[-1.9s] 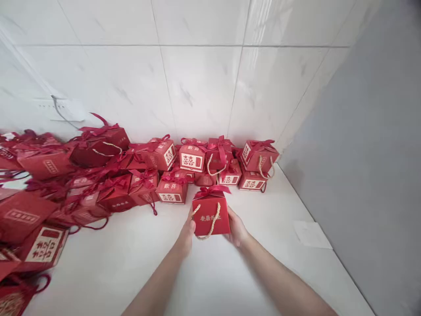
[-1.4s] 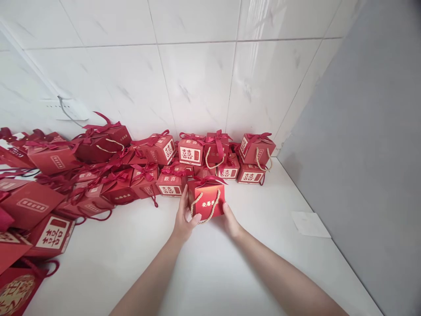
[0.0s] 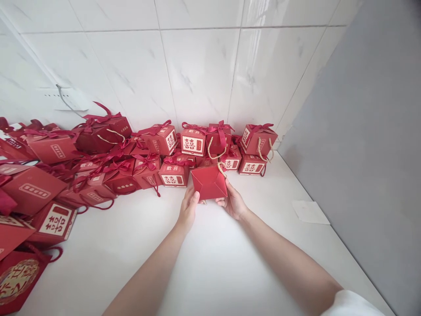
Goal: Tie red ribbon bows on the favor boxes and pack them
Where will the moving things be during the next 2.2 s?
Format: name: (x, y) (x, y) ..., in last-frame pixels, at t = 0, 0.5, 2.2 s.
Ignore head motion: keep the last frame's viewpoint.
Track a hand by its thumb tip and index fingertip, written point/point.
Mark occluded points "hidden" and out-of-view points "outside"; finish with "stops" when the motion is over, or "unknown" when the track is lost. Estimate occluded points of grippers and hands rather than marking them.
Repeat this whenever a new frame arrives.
red favor box with round gold emblem: (209, 182) (215, 185) (179, 233)
left hand: (197, 191)/(202, 183) (200, 193)/(199, 177) (170, 199)/(174, 176)
right hand: (224, 181)/(217, 183) (224, 183)/(221, 179) (233, 179)/(227, 190)

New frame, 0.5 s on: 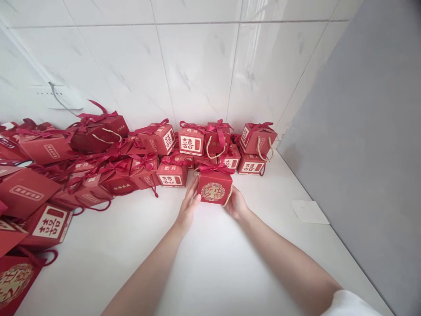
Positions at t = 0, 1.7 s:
red favor box with round gold emblem: (214, 186) (176, 236)
left hand: (198, 194)/(197, 177) (167, 201)/(171, 177)
right hand: (223, 184)/(220, 180) (231, 179)/(226, 190)

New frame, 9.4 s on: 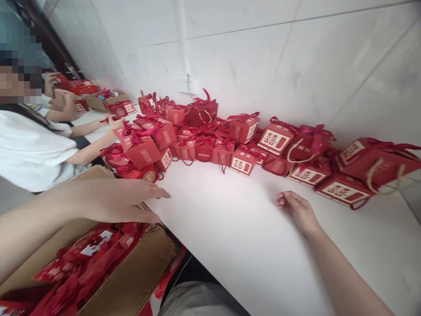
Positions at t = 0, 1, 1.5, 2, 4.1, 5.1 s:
red favor box with ribbon bow and gold rope handle: (376, 163) (376, 163) (376, 163) (390, 150) (262, 194) (263, 191)
right hand: (285, 193)/(279, 198) (283, 184)/(275, 190) (285, 182)/(276, 189) (369, 136)/outside unknown

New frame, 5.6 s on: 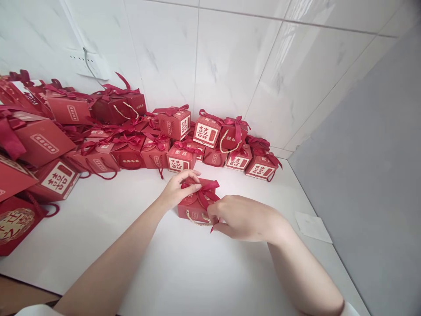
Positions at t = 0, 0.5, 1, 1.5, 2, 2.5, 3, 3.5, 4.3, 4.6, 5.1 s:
red favor box with ribbon bow and gold rope handle: (197, 201) (196, 198) (197, 202) (198, 202) (198, 202) (195, 206) (196, 201) (197, 202) (198, 202) (191, 193) (196, 199)
left hand: (201, 185)/(199, 184) (205, 192)/(202, 180) (204, 193)/(202, 180) (204, 192)/(202, 180) (193, 181)/(198, 176) (193, 184)/(199, 179) (196, 177)/(200, 179) (206, 200)/(206, 182) (191, 183)/(183, 193) (182, 169)/(177, 179) (195, 178)/(192, 183)
right hand: (219, 226)/(220, 231) (198, 217)/(200, 227) (213, 226)/(213, 221) (225, 204)/(223, 211) (222, 191)/(215, 190) (195, 203)/(192, 205) (200, 221)/(195, 226) (201, 228)/(201, 238) (213, 185)/(216, 192) (217, 187)/(220, 192) (213, 183)/(213, 193)

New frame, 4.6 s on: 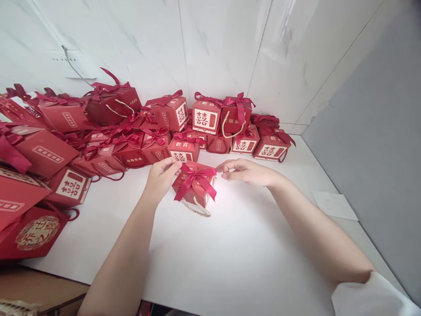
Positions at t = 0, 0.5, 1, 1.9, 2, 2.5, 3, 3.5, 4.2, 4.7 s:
red favor box with ribbon bow and gold rope handle: (195, 185) (201, 191) (199, 201) (205, 196) (207, 194) (206, 193) (205, 192) (206, 188) (198, 194) (198, 198)
left hand: (183, 162)/(179, 173) (197, 170)/(195, 175) (193, 165)/(187, 180) (197, 171)/(187, 183) (196, 171)/(185, 183) (195, 182)/(182, 194) (190, 181)/(178, 194) (190, 181)/(176, 190) (202, 177)/(198, 170) (206, 190)/(201, 181)
right hand: (222, 177)/(226, 180) (217, 173)/(219, 182) (225, 188)/(223, 192) (221, 178)/(231, 188) (220, 174)/(234, 183) (220, 175)/(230, 182) (218, 176)/(226, 184) (218, 172)/(229, 179) (214, 182)/(222, 193) (214, 176)/(223, 182)

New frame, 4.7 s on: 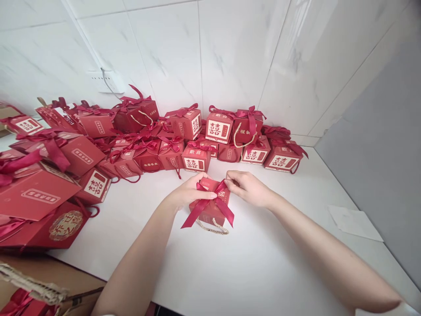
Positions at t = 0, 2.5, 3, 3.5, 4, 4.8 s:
red favor box with ribbon bow and gold rope handle: (210, 202) (216, 180) (219, 183) (220, 181) (221, 182) (215, 183)
right hand: (226, 182)/(235, 188) (233, 180)/(222, 165) (227, 186)/(230, 160) (223, 187)/(234, 161) (223, 189)/(235, 159) (221, 195)/(227, 164)

